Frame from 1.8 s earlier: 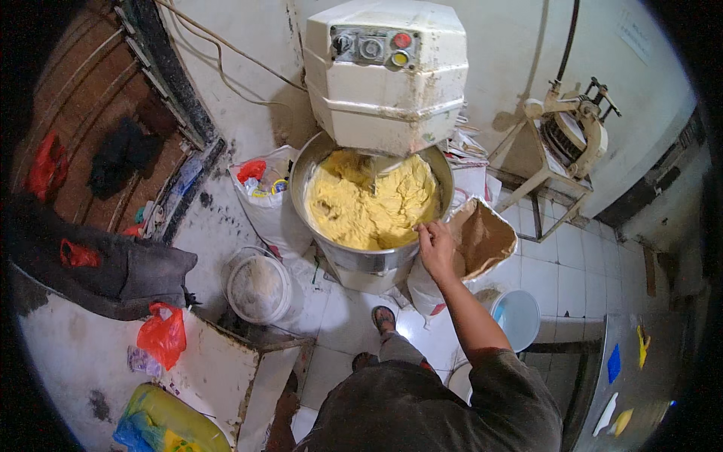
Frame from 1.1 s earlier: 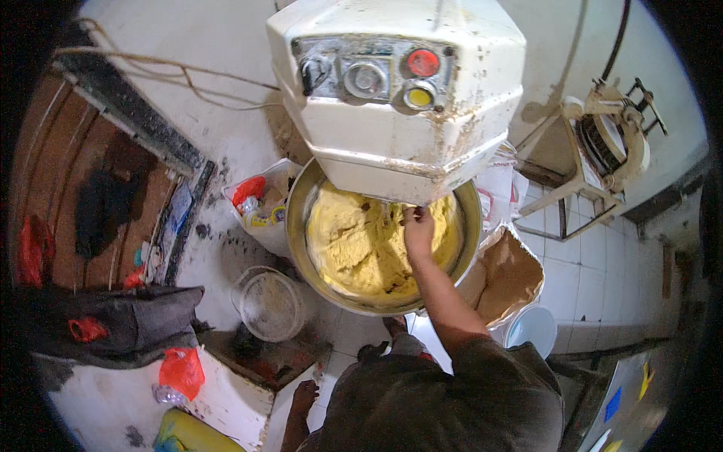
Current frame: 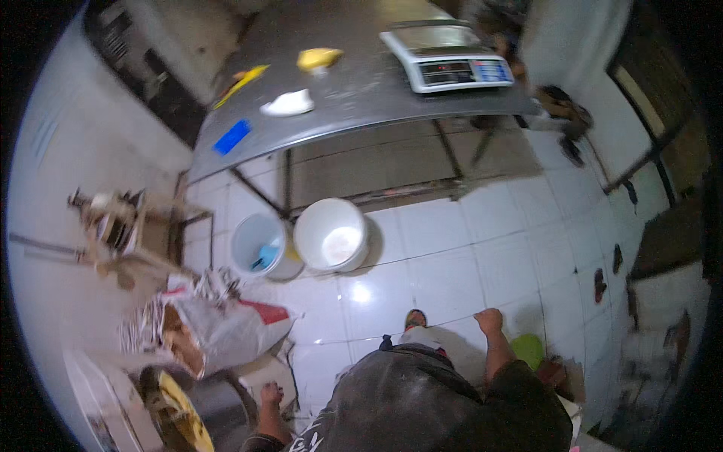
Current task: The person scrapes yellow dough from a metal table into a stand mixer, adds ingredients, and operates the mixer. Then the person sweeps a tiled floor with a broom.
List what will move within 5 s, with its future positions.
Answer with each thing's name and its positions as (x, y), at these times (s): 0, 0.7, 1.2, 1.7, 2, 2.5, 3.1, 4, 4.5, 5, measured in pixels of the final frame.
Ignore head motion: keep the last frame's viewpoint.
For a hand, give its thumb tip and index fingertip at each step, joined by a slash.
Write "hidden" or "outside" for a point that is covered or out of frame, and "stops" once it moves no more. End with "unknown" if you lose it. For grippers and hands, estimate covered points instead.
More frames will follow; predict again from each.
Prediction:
left hand: (276, 378)/(279, 381) (510, 190)/(507, 189) (570, 134)/(566, 134) (534, 72)/(528, 71) (511, 50)/(506, 50) (481, 36)/(477, 37) (430, 23)/(416, 21) outside outside outside
right hand: (471, 315)/(479, 318) (509, 353)/(511, 356) (578, 296)/(573, 296) (573, 175)/(574, 176) (566, 158)/(567, 165) (480, 79)/(481, 83) (446, 57)/(448, 61) (444, 25)/(448, 28) (436, 16)/(438, 19) (424, 5)/(425, 5)

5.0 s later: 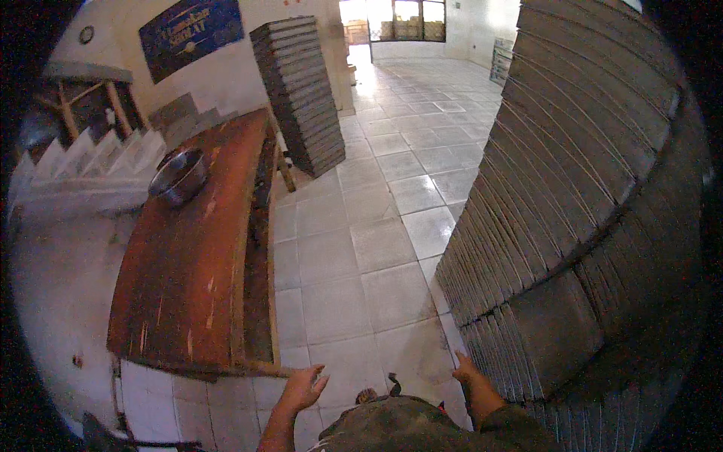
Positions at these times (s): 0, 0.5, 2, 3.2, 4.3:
long-handled broom with black bristles: hidden hidden (286, 100) (286, 100) (304, 95)
left hand: (328, 376)/(324, 364) (331, 284)/(326, 291) (374, 100)/(371, 105) (348, 96)/(348, 99) (390, 93)/(391, 95)
right hand: (454, 367)/(456, 358) (437, 265)/(441, 266) (447, 121)/(449, 126) (319, 84)/(316, 84) (301, 91)/(298, 92)

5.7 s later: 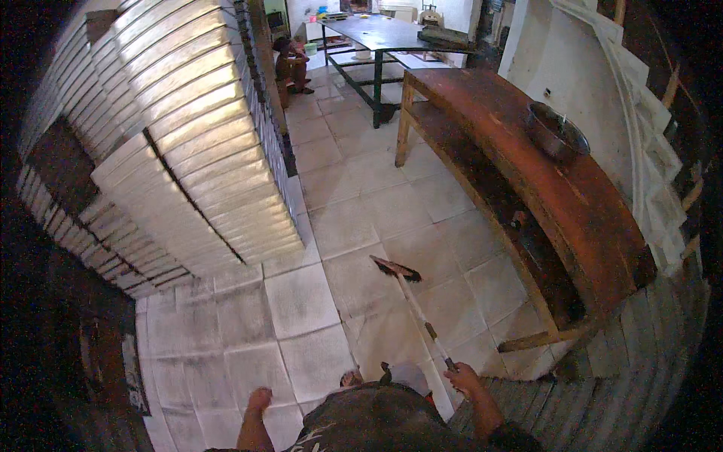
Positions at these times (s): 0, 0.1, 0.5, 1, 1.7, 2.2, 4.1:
long-handled broom with black bristles: (420, 316) (424, 294) (418, 230) (364, 150) (338, 105) (311, 93) (352, 113)
left hand: (271, 391)/(270, 393) (265, 339)/(263, 340) (305, 279)/(303, 284) (290, 213)/(291, 216) (275, 76)/(273, 76) (268, 30)/(264, 26) (260, 49)/(258, 47)
right hand: (443, 375)/(450, 374) (444, 360)/(451, 357) (443, 264)/(451, 264) (386, 161)/(391, 164) (352, 106)/(355, 107) (322, 88)/(323, 91) (348, 111)/(352, 113)

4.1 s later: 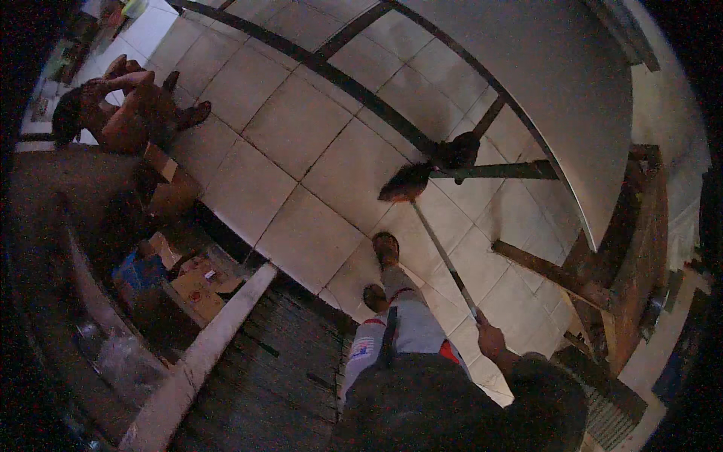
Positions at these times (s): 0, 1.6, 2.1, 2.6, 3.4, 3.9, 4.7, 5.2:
long-handled broom with black bristles: (445, 258) (465, 275) (449, 282) (439, 262) (487, 306) (534, 199) (467, 304) (443, 327)
right hand: (478, 326)/(476, 310) (537, 290)/(527, 281) (514, 288)/(502, 278) (508, 301)/(498, 287) (492, 365)/(495, 357) (507, 243)/(517, 233) (450, 367)/(458, 355) (432, 376)/(434, 373)

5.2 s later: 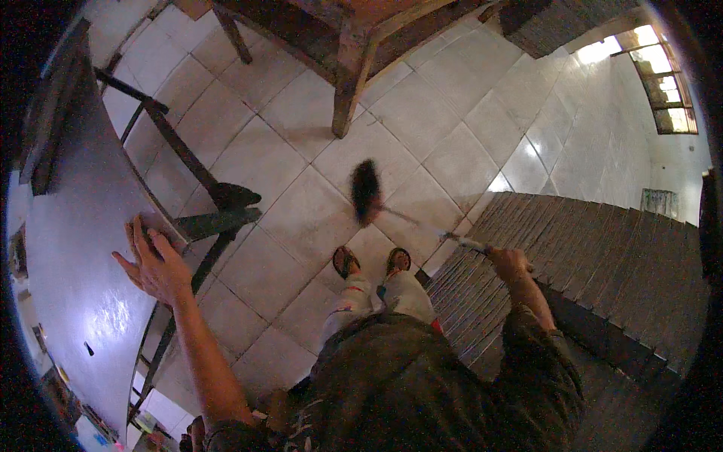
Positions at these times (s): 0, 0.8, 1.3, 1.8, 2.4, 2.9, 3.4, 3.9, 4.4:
long-handled broom with black bristles: (435, 231) (393, 99) (509, 150) (431, 69) (520, 178) (399, 293) (459, 242) (503, 199) (492, 172)
left hand: (151, 232)/(137, 217) (390, 19)/outside (407, 10)/outside (400, 8)/outside (416, 8)/outside outside outside outside outside
right hand: (489, 254)/(487, 245) (421, 144)/(415, 133) (547, 195)/(540, 183) (454, 106)/(449, 96) (505, 236)/(500, 246) (352, 344)/(335, 355) (437, 279)/(429, 282) (480, 242)/(479, 245) (479, 205)/(481, 201)

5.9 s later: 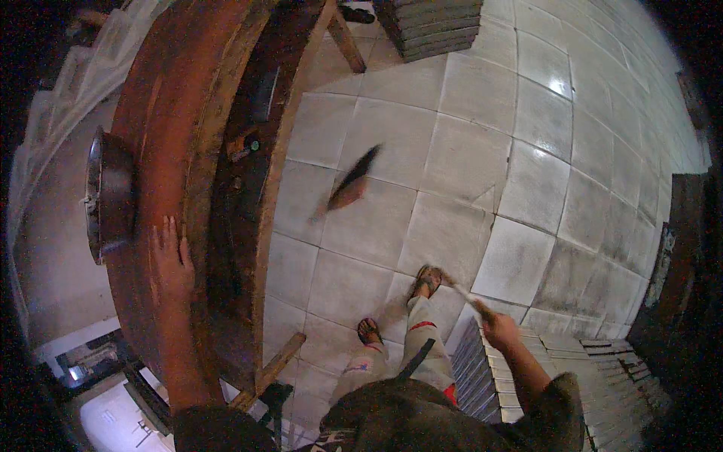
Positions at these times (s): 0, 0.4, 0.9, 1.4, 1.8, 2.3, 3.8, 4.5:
long-handled broom with black bristles: (418, 259) (304, 234) (486, 180) (363, 251) (553, 249) (404, 222) (490, 192) (504, 310)
left hand: (180, 238)/(169, 217) (184, 246)/(172, 223) (185, 245)/(175, 224) (182, 241)/(173, 221) (181, 238)/(171, 217) (189, 244)/(178, 223) (215, 87)/(202, 66) (392, 188)/(389, 171)
right hand: (485, 321)/(478, 304) (340, 243)/(343, 243) (534, 242)/(527, 222) (425, 281)/(411, 265) (591, 289)/(590, 274) (487, 264)/(468, 245) (479, 257)/(485, 247) (474, 394)/(469, 404)

